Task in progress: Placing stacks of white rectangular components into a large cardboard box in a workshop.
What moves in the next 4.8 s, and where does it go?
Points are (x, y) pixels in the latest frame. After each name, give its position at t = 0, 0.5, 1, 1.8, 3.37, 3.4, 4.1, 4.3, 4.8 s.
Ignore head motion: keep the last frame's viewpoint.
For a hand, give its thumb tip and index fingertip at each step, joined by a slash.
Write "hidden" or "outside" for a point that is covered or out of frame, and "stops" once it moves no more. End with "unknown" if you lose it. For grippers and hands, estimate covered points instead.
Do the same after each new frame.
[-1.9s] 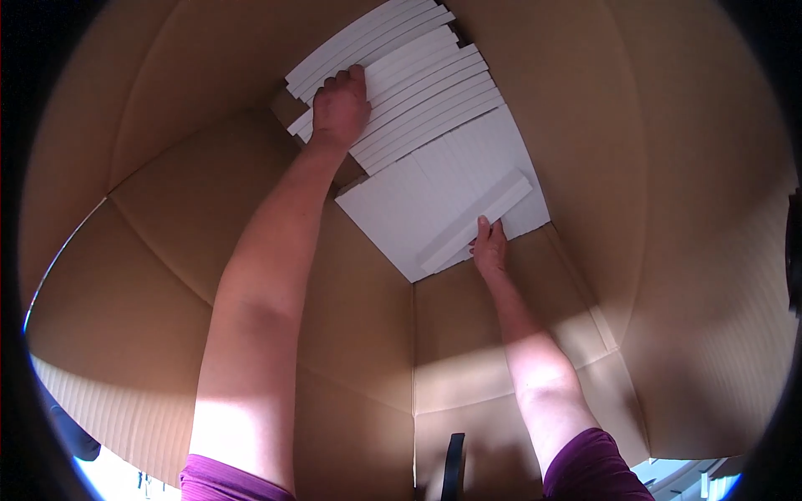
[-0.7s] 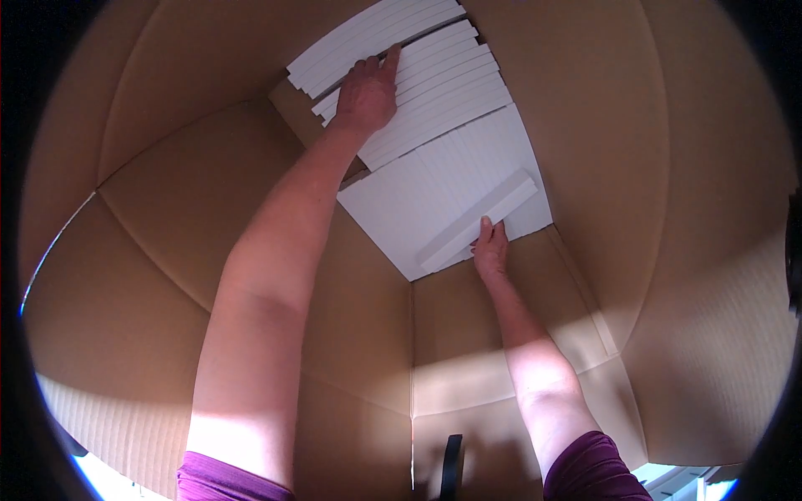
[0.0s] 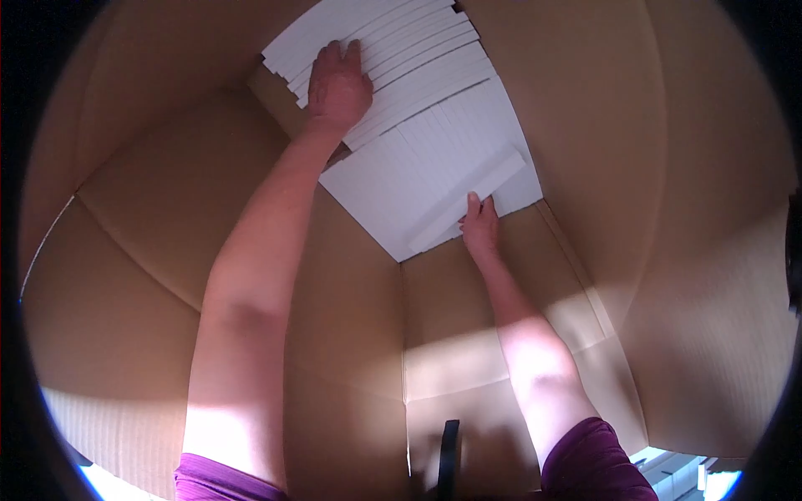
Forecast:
long narrow white box: (465, 200) (470, 192) (461, 199) (437, 172) (313, 95) (314, 94) (310, 86) (316, 77) (326, 61)
left hand: (363, 70)/(358, 42) (464, 218)/(449, 197) (451, 210)/(443, 192) (427, 188)/(421, 177) (323, 114)/(317, 121) (323, 114)/(316, 120) (314, 102)/(305, 100) (316, 94)/(306, 87) (321, 74)/(317, 58)
right hand: (471, 193)/(476, 193) (471, 193)/(471, 199) (478, 195)/(476, 201) (494, 187)/(509, 185) (375, 67)/(376, 44) (376, 67)/(377, 45) (365, 79)/(376, 55) (364, 80)/(376, 52) (357, 77)/(368, 35)

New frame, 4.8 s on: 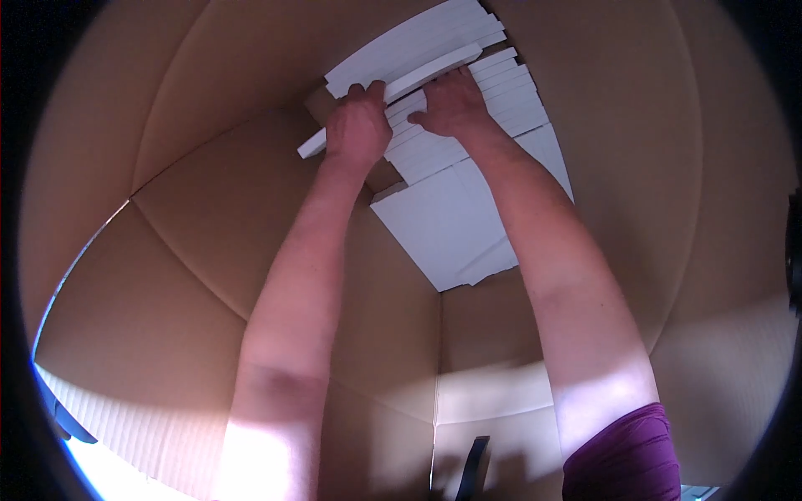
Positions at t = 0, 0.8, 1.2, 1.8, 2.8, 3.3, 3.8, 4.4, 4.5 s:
long narrow white box: (386, 94) (358, 89) (346, 86) (355, 96) (385, 98) (393, 96) (398, 94) (395, 91) (402, 90)
left hand: (381, 106)/(377, 89) (350, 95)/(354, 79) (335, 91)/(342, 78) (349, 102)/(352, 91) (377, 109)/(376, 104) (358, 132)/(326, 143) (359, 124)/(338, 135) (351, 121)/(329, 131) (358, 117)/(336, 131)
right hand: (413, 111)/(425, 69) (430, 87)/(433, 76) (432, 80)/(454, 54) (432, 87)/(459, 58) (449, 64)/(480, 52) (453, 62)/(479, 58) (462, 65)/(481, 51) (436, 104)/(447, 61) (435, 105)/(450, 62)

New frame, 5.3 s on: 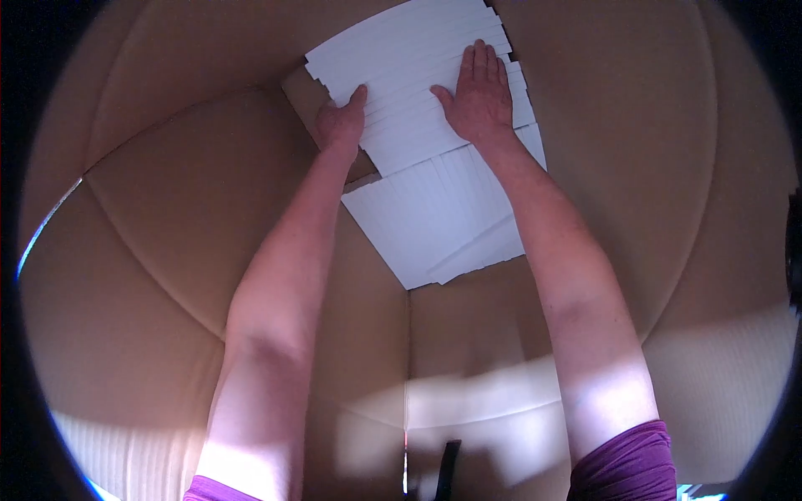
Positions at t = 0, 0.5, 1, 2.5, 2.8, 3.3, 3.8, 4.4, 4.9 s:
row of long white boxes: (421, 85) (420, 88) (422, 93) (426, 82) (437, 66) (441, 76) (426, 79) (424, 90) (427, 89)
left hand: (367, 92)/(338, 107) (339, 98)/(345, 118) (343, 94)/(345, 111) (313, 53)/(321, 60) (305, 47)/(310, 54) (333, 47)/(327, 54) (319, 51)/(327, 67) (364, 112)/(341, 130) (376, 124)/(353, 148)
right hand: (438, 84)/(473, 46) (447, 86)/(475, 46) (454, 91)/(487, 55) unknown

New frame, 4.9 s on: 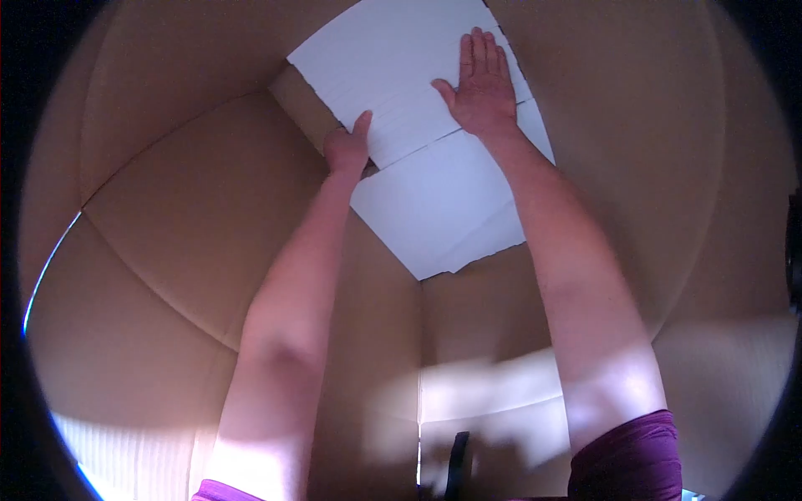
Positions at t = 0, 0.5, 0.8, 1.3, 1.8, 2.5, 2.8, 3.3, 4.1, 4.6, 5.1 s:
long narrow white box: (494, 234) (494, 234) (494, 234) (494, 234) (508, 225) (461, 277) (447, 303) outside hidden hidden hidden
row of long white boxes: (409, 75) (417, 73) (407, 80) (415, 95) (450, 91) stops
left hand: (373, 116)/(354, 142) (381, 116)/(366, 143) (382, 117)/(366, 145) (374, 115)/(359, 143) (387, 176)/(372, 171) (459, 280)/(459, 266) (441, 301)/(443, 288) outside unknown

